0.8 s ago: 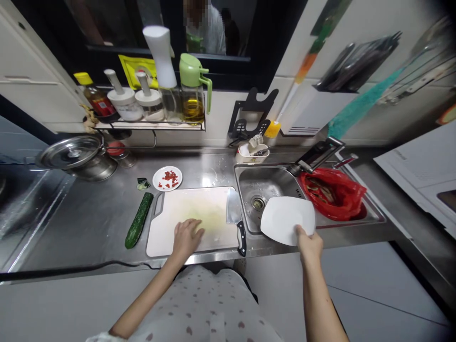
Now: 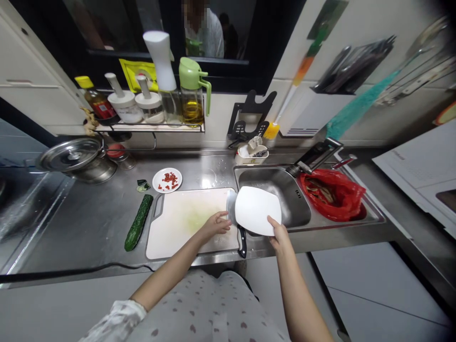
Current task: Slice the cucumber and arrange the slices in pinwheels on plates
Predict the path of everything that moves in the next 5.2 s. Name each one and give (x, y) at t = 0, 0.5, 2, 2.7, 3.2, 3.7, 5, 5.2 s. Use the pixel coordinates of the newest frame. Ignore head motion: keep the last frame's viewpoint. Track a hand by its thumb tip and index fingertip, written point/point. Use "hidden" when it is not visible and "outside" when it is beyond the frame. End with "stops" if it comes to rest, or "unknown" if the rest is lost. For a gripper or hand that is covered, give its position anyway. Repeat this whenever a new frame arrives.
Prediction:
white square plate: (257, 210) (228, 190) (207, 175) stops
long green cucumber: (139, 222) (139, 222) (139, 222) (139, 222) (139, 222) (139, 222) (150, 221) (163, 224)
left hand: (231, 219)/(229, 213) (213, 202)/(209, 195) (196, 188)/(195, 182) (194, 188)/(193, 182) (193, 189)/(189, 183) (181, 198)/(179, 193) (157, 218)/(155, 206) (169, 222)/(169, 210)
right hand: (264, 216)/(265, 214) (238, 193)/(238, 190) (217, 182)/(222, 178) (216, 182)/(224, 177) (222, 182)/(229, 178) (236, 215)/(239, 213) (234, 221)/(242, 221) (234, 221)/(242, 221)

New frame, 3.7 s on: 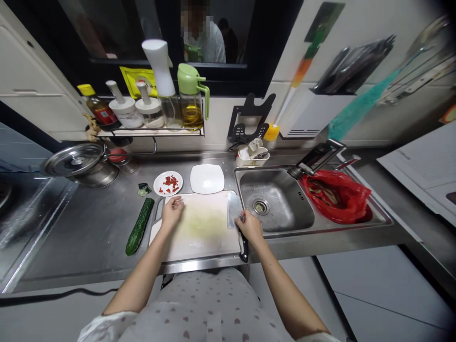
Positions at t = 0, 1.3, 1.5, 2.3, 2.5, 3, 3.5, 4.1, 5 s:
long green cucumber: (140, 226) (151, 225) (164, 228) (177, 229) stops
black-handled kitchen knife: (235, 219) (235, 220) (236, 220) (232, 220) (226, 219) (206, 219) (203, 220) stops
left hand: (182, 202)/(180, 197) (157, 222)/(155, 210) (169, 226)/(170, 214) (181, 229)/(187, 220) (182, 228)/(190, 217) (192, 225)/(198, 217) stops
right hand: (237, 218)/(241, 216) (235, 224)/(243, 224) (235, 224)/(243, 225) (233, 225)/(234, 220) (229, 225)/(228, 224) (213, 229)/(211, 228) (211, 231)/(210, 229) (211, 237)/(210, 235) (210, 234)/(207, 232)

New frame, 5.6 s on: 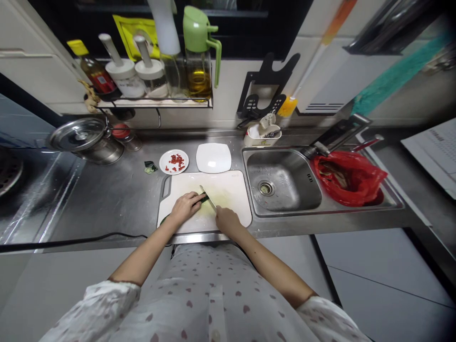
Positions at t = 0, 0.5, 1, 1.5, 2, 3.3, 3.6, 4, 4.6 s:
left hand: (200, 202)/(206, 195) (200, 202)/(205, 196) (199, 202)/(205, 196) (200, 203)/(205, 196) (199, 203)/(205, 196) (199, 203)/(205, 196) (199, 203)/(205, 195) (191, 193)/(191, 185) (205, 192)/(203, 184)
right hand: (219, 215)/(217, 213) (214, 208)/(211, 206) (218, 214)/(215, 212) (215, 210)/(212, 207) (221, 219)/(217, 217) (216, 212)/(213, 208) (221, 218)/(220, 214) (225, 217)/(220, 204) (227, 218)/(221, 205)

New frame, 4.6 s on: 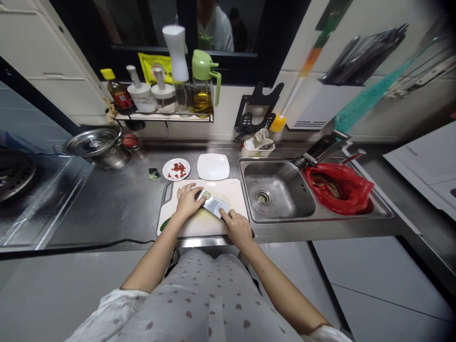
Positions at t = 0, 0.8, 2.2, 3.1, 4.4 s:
round cucumber slice: (207, 195) (184, 189) (180, 184) stops
left hand: (205, 196)/(204, 189) (184, 189)/(184, 187) (177, 184)/(176, 183) (201, 204)/(204, 201) (201, 205)/(205, 200)
right hand: (226, 220)/(220, 209) (229, 219)/(227, 208) (227, 215)/(226, 210) (218, 216)/(218, 215) (223, 226)/(221, 225)

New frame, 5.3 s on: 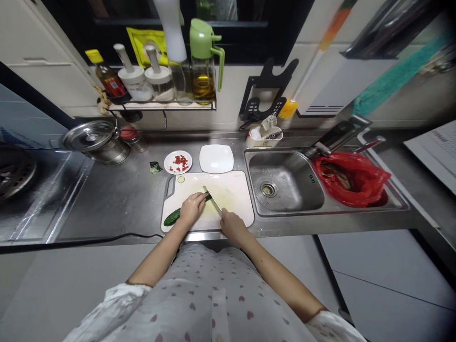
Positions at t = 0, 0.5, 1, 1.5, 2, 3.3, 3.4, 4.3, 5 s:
black-handled kitchen knife: (215, 204) (214, 204) (212, 201) (211, 200) (215, 206) (212, 203) (214, 205) (222, 208) (225, 207)
left hand: (204, 199)/(209, 195) (204, 199)/(208, 194) (204, 200)/(208, 195) (204, 199)/(208, 195) (204, 199)/(208, 195) (204, 199)/(208, 195) (204, 199)/(208, 195) (204, 199)/(207, 194) (213, 197)/(214, 189)
right hand: (225, 219)/(222, 216) (223, 218)/(220, 215) (221, 216)/(218, 213) (220, 215)/(218, 212) (225, 222)/(223, 218) (222, 216)/(220, 213) (224, 219)/(221, 216) (230, 223)/(231, 220) (230, 221)/(231, 210)

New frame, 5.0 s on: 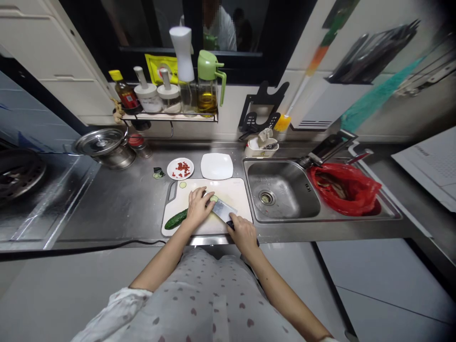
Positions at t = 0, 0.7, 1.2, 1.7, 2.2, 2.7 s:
black-handled kitchen knife: (224, 211) (225, 211) (227, 206) (227, 205) (225, 204) (225, 201)
round cucumber slice: (213, 199) (214, 199) (187, 187) stops
left hand: (214, 201)/(214, 194) (213, 198)/(212, 198) (183, 188)/(182, 186) (182, 185)/(183, 182) (186, 185)/(184, 183) (195, 200)/(193, 196)

